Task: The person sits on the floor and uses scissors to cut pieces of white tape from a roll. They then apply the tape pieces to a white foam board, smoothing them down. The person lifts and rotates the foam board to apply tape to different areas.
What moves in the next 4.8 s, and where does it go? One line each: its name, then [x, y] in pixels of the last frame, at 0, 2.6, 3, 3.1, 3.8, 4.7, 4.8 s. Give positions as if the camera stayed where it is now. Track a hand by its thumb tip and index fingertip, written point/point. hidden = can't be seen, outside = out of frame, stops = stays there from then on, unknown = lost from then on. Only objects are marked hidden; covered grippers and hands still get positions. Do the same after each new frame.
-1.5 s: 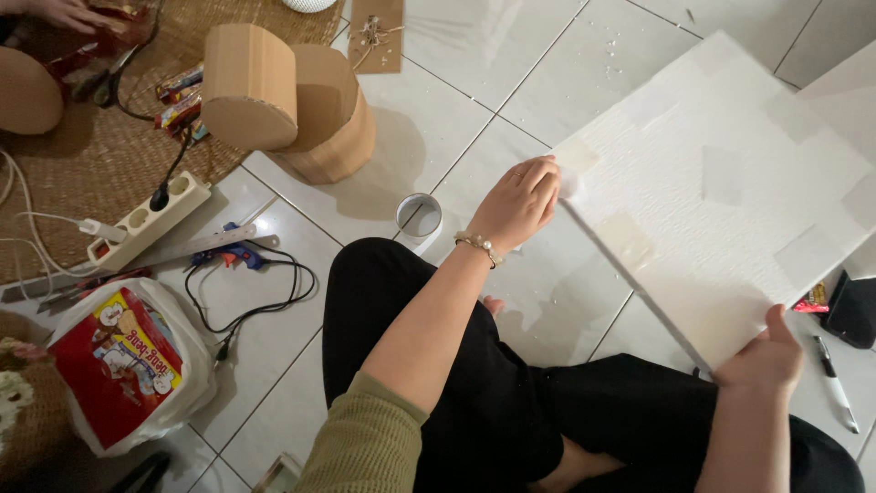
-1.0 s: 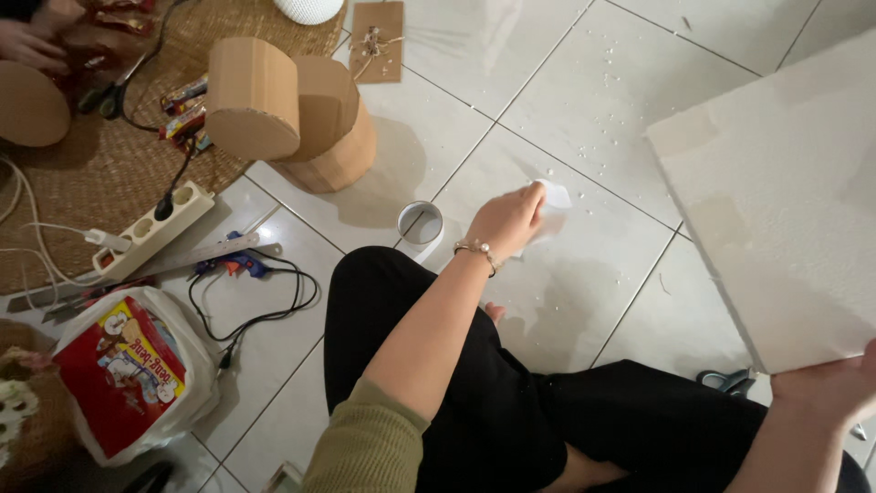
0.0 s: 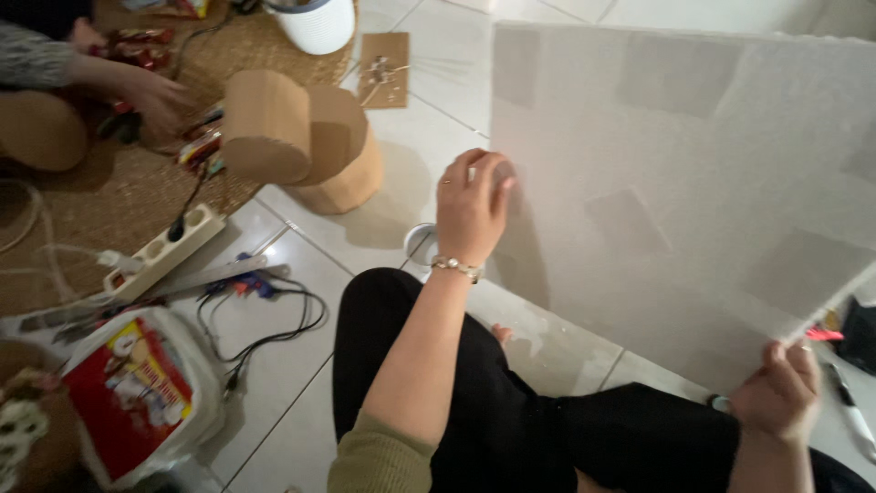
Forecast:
white foam board: [671, 199] hidden [665, 206] [666, 206] [664, 214] stops
left hand: [507, 184]/[505, 166] [505, 180]/[503, 182] stops

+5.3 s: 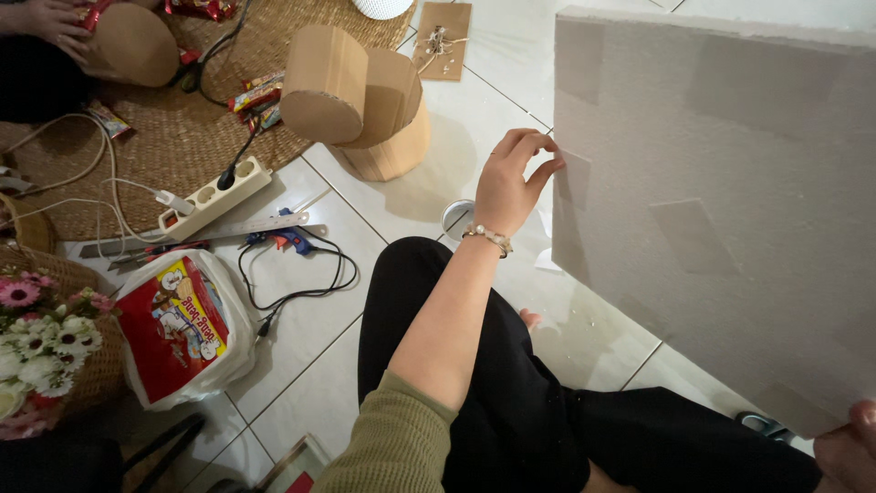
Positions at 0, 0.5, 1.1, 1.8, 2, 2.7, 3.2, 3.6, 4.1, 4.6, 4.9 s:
white foam board: [719, 219] [722, 215] [726, 213] [728, 206] [728, 204] [725, 202] [725, 204] [708, 208] [704, 212] [705, 215] [710, 217]
left hand: [559, 166]/[554, 160] [556, 160]/[552, 157] [555, 161]/[553, 156] [559, 165]/[554, 145] [561, 163]/[543, 130] [554, 162]/[551, 147] [557, 162]/[551, 145] [556, 164]/[552, 146] [555, 164]/[552, 148] [556, 167]/[552, 150] [561, 167]/[556, 159]
right hand: [853, 416]/[868, 371] [840, 411]/[871, 389] [861, 411]/outside [865, 412]/outside [864, 411]/outside [850, 412]/[871, 362] [857, 409]/outside [853, 403]/[870, 345] [848, 392]/[859, 312] [840, 394]/[861, 312] [848, 405]/[863, 346]

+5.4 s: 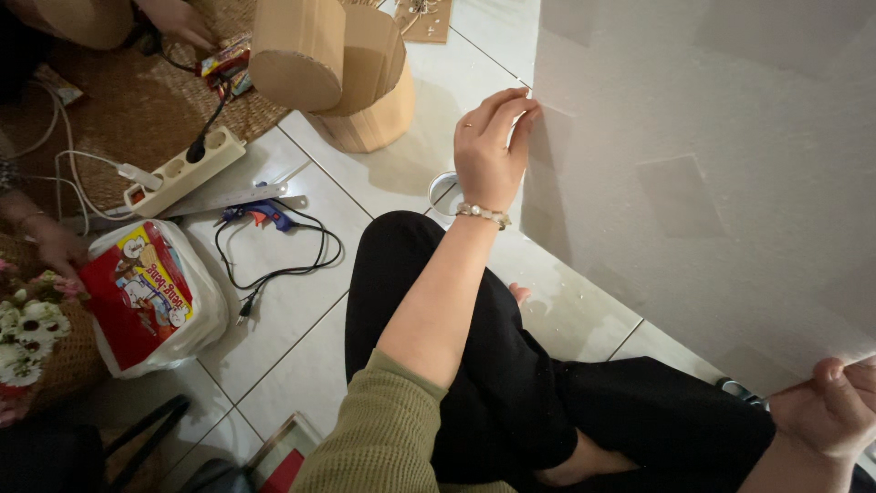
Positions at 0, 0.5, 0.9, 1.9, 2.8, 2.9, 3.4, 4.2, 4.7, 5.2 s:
white foam board: [698, 178] [699, 176] [714, 164] [750, 168] [734, 192] [722, 196] [697, 214] [718, 243] [723, 240] [718, 248]
white tape backing piece: [550, 134] [554, 133] [567, 124] [615, 156] hidden hidden hidden [511, 177] stops
left hand: [530, 118]/[535, 114] [535, 125]/[535, 124] [544, 145]/[546, 145] [589, 188]/[597, 183] [574, 154]/[546, 84] [569, 155]/[543, 77] [533, 110]/[532, 77] [530, 110]/[519, 100] [531, 115]/[515, 84] [529, 109]/[514, 92]
right hand: [836, 369]/[850, 313] [832, 354]/[844, 296] [819, 332]/[809, 302] [827, 324]/[819, 300] [850, 344]/[830, 310] [843, 344]/[822, 310] [821, 361]/[814, 337] [870, 409]/[875, 409] [872, 383]/outside outside

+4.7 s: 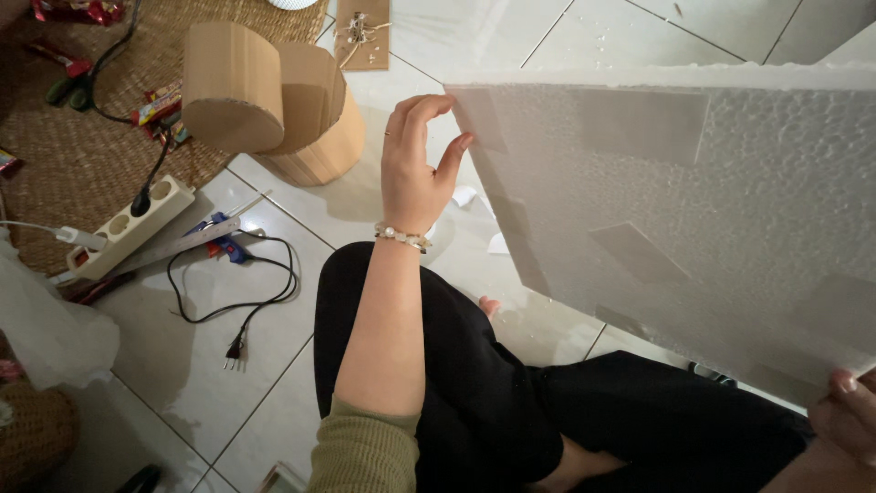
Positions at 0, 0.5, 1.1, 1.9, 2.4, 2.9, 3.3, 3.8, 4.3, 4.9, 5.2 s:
left hand: [469, 139]/[449, 110] [465, 133]/[449, 119] [459, 127]/[445, 111] [437, 121]/[432, 123] [433, 120]/[427, 122] [436, 121]/[434, 122] [455, 130]/[437, 118] [454, 129]/[437, 120] [454, 130]/[436, 119] [451, 127]/[438, 115] [460, 128]/[444, 117]
right hand: [820, 353]/[828, 318] [858, 369]/[850, 380] [848, 382]/[852, 398] [828, 373]/[829, 380] [826, 377]/[847, 355] [831, 374]/[843, 361] [831, 378]/[846, 346] [820, 379]/[843, 330] unknown

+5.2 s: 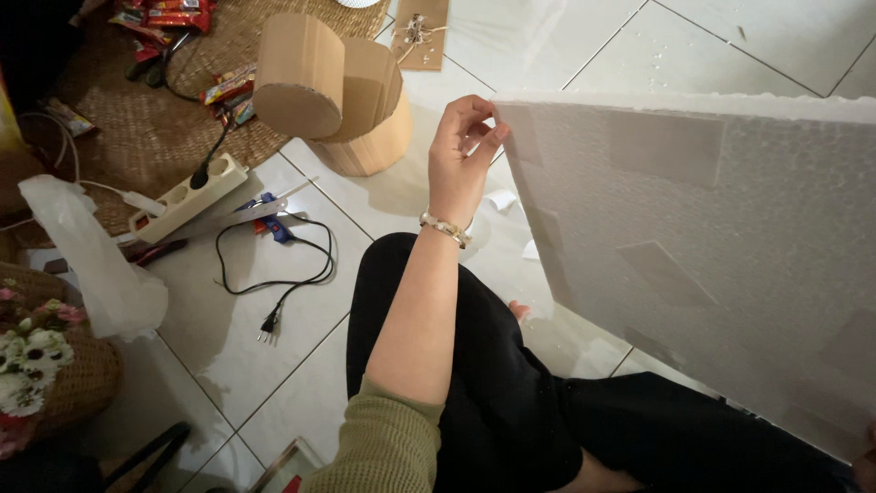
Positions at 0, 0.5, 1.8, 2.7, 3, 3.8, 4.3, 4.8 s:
white foam board: [695, 253] [696, 250] [687, 249] [683, 249] [683, 248] [684, 252] [677, 239] [687, 226]
white tape backing piece: [520, 133] [520, 133] [520, 133] [520, 133] [520, 133] [508, 138] [499, 127] [513, 109]
left hand: [506, 133]/[492, 121] [501, 131]/[474, 109] [494, 133]/[482, 120] [495, 133]/[479, 121] [492, 132]/[480, 122] [478, 130]/[477, 122] [486, 139]/[484, 130] [510, 130]/[491, 103]
right hand: [589, 345]/[579, 334] [859, 415]/[871, 390] [845, 412]/[864, 382] [832, 376]/[873, 310] [839, 398]/[872, 344] [839, 384]/[858, 381] [840, 377]/[840, 348] [839, 375]/[825, 353]

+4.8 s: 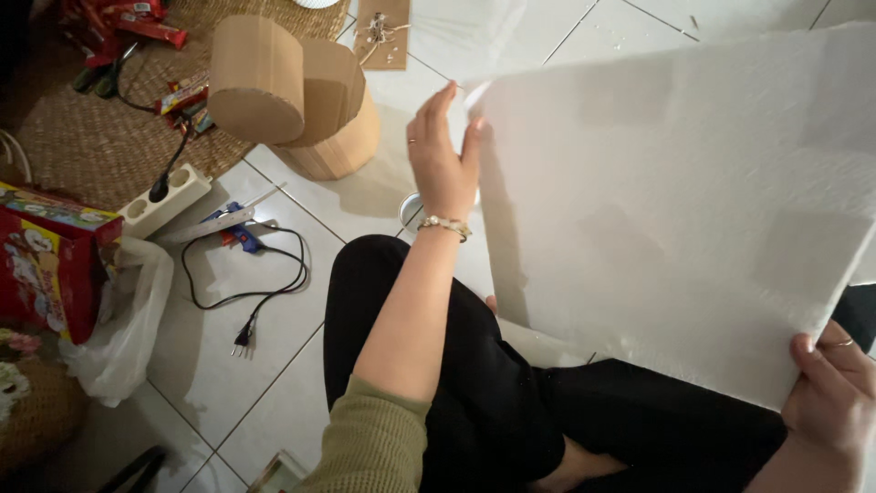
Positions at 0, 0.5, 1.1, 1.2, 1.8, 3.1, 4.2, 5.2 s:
white foam board: [657, 212] [657, 220] [700, 197] [715, 195] [641, 233] [626, 241] stops
white tape backing piece: [476, 104] [488, 126] [540, 162] [510, 172] hidden hidden hidden hidden
left hand: [478, 126]/[458, 98] [476, 134]/[480, 138] [524, 173]/[530, 181] [493, 162]/[499, 150] [544, 151]/[548, 135] [525, 143]/[522, 137] [522, 143]/[520, 142] [519, 146]/[514, 143]
right hand: [802, 347]/[789, 327] [793, 343]/[780, 324] [822, 327]/[816, 315] [828, 327]/[822, 314] [763, 363]/[768, 333] [752, 380]/[759, 338] stops

